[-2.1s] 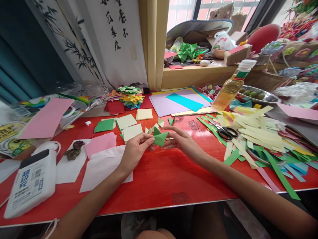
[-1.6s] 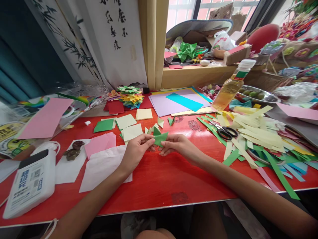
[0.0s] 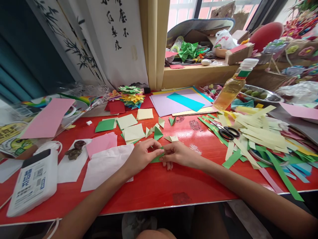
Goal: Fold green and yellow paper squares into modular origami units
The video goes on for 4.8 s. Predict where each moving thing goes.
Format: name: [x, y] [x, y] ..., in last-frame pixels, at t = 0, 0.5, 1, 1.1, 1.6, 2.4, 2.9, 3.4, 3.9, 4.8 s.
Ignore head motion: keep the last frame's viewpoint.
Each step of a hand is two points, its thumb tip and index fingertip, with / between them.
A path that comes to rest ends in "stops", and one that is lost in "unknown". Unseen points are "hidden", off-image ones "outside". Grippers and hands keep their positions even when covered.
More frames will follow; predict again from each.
green folded origami paper: [158, 158] [162, 145] [160, 148] [159, 149] [159, 146] [160, 140] [159, 141] [161, 140] [162, 141] [159, 143]
left hand: [163, 149]/[161, 152] [163, 148]/[162, 150] [159, 147]/[158, 153] [159, 147]/[158, 153] [157, 145]/[158, 148] [156, 141]/[156, 139] [155, 140]/[157, 139] [155, 142]/[160, 141] [157, 145]/[162, 146] [160, 147]/[162, 137]
right hand: [161, 158]/[163, 162] [162, 151]/[164, 155] [165, 147]/[170, 157] [163, 149]/[168, 155] [165, 137]/[161, 145] [166, 139]/[165, 135] [167, 138]/[164, 137] [166, 138]/[164, 139] [166, 138]/[164, 136] [163, 140]/[162, 144]

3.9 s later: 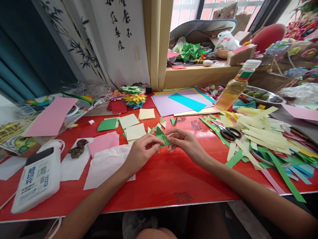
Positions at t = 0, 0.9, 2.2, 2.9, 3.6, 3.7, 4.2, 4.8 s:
green folded origami paper: [164, 140] [162, 143] [161, 141] [154, 140] [159, 144] [160, 142] stops
left hand: [159, 145]/[165, 145] [162, 146]/[164, 137] [163, 148]/[170, 136] [158, 140]/[160, 138] [160, 141]/[159, 146] [160, 141]/[161, 144] [159, 141]/[160, 137] [162, 147]/[157, 154]
right hand: [169, 137]/[166, 136] [166, 140]/[165, 143] [165, 143]/[162, 149] [165, 139]/[160, 135] [163, 145]/[160, 152] [163, 144]/[161, 151] [165, 140]/[163, 148] [161, 152]/[162, 160]

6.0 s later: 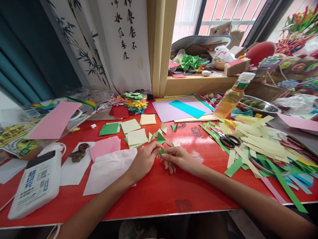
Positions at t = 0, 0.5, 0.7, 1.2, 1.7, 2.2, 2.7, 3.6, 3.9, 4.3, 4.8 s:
green folded origami paper: [161, 152] [157, 146] [153, 146] [152, 146] [153, 150] [152, 148] [154, 148] [156, 143] [157, 144] stops
pale yellow origami unit: [174, 144] [174, 144] [174, 143] [174, 144] [167, 150] [166, 145] [165, 147] [170, 142] [171, 142] [170, 144] [170, 146]
left hand: [161, 148]/[164, 153] [159, 145]/[158, 147] [157, 142]/[155, 145] [155, 141]/[158, 139] [163, 148]/[163, 149] [160, 146]/[162, 150] [164, 149]/[164, 151] [161, 147]/[160, 133] [161, 148]/[163, 144] stops
right hand: [162, 155]/[164, 162] [164, 151]/[162, 158] [173, 147]/[170, 142] [174, 144]/[173, 144] [169, 151]/[162, 147] [167, 148]/[168, 153] [168, 148]/[163, 148] [172, 143]/[168, 146] [172, 145]/[167, 145] [173, 147]/[166, 144] [173, 148]/[166, 146]

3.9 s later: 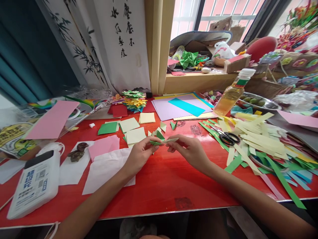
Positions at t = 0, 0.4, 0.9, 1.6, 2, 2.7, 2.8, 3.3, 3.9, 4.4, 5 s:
green folded origami paper: [156, 143] [157, 144] [156, 145] [156, 145] [156, 146] [156, 148] [157, 147] [156, 146] [158, 147] [159, 149] [161, 151]
pale yellow origami unit: [169, 141] [169, 142] [168, 144] [168, 146] [168, 147] [168, 148] [168, 146] [169, 143] [169, 142] [169, 146] [171, 151]
left hand: [159, 146]/[162, 142] [159, 147]/[163, 140] [159, 147]/[163, 141] [158, 147]/[163, 141] [159, 147]/[163, 141] [157, 149]/[164, 143] [158, 149]/[164, 142] [161, 149]/[164, 145] [161, 148]/[163, 147] [160, 146]/[163, 149] [160, 148]/[164, 151]
right hand: [171, 143]/[166, 144] [172, 145]/[165, 143] [171, 146]/[165, 144] [173, 148]/[164, 145] [172, 148]/[164, 146] [170, 150]/[162, 149] [170, 149]/[164, 148] [171, 145]/[166, 148] [170, 145]/[169, 150] [173, 147]/[165, 146] [176, 147]/[164, 149]

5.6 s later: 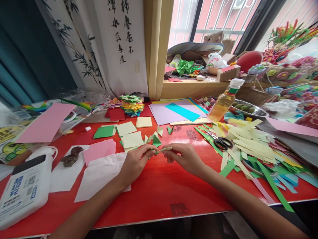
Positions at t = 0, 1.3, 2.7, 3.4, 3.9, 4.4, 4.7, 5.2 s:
pale yellow origami unit: [166, 149] [168, 150] [167, 155] [163, 152] [162, 152] [163, 151] [163, 151] [163, 155]
left hand: [154, 151]/[158, 150] [157, 152]/[160, 152] [159, 156]/[159, 152] [158, 153]/[158, 147] [157, 149]/[158, 149] [158, 150]/[159, 153] [159, 152]/[160, 157] [162, 156]/[161, 161]
right hand: [166, 152]/[160, 154] [165, 152]/[161, 155] [166, 155]/[161, 154] [166, 150]/[167, 159] stops

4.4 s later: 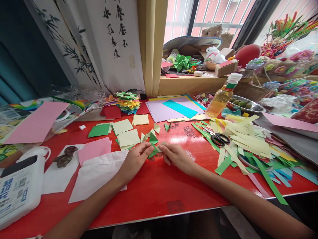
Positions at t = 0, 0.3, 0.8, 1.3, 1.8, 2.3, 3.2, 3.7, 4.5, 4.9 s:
green folded origami paper: [154, 152] [155, 149] [152, 151] [153, 150] [154, 151] [153, 151] [153, 151] [150, 147] [146, 145] [145, 147]
pale yellow origami unit: [158, 149] [159, 149] [159, 153] [160, 150] [161, 150] [161, 150] [160, 149] [157, 146] [152, 143] [151, 144]
small green origami unit: [167, 126] [167, 126] [167, 126] [167, 126] [165, 123] [169, 122] [167, 125] [166, 126] [164, 133] [162, 139]
left hand: [153, 148]/[155, 151] [155, 150]/[156, 155] [158, 154]/[157, 159] stops
right hand: [160, 145]/[162, 158] [161, 144]/[162, 157] [161, 144]/[161, 157] [170, 130]/[169, 123] [170, 129]/[171, 117] [168, 124]/[167, 125] [171, 126]/[168, 123] [169, 130]/[164, 130] [167, 136]/[166, 138] [163, 143]/[163, 147]

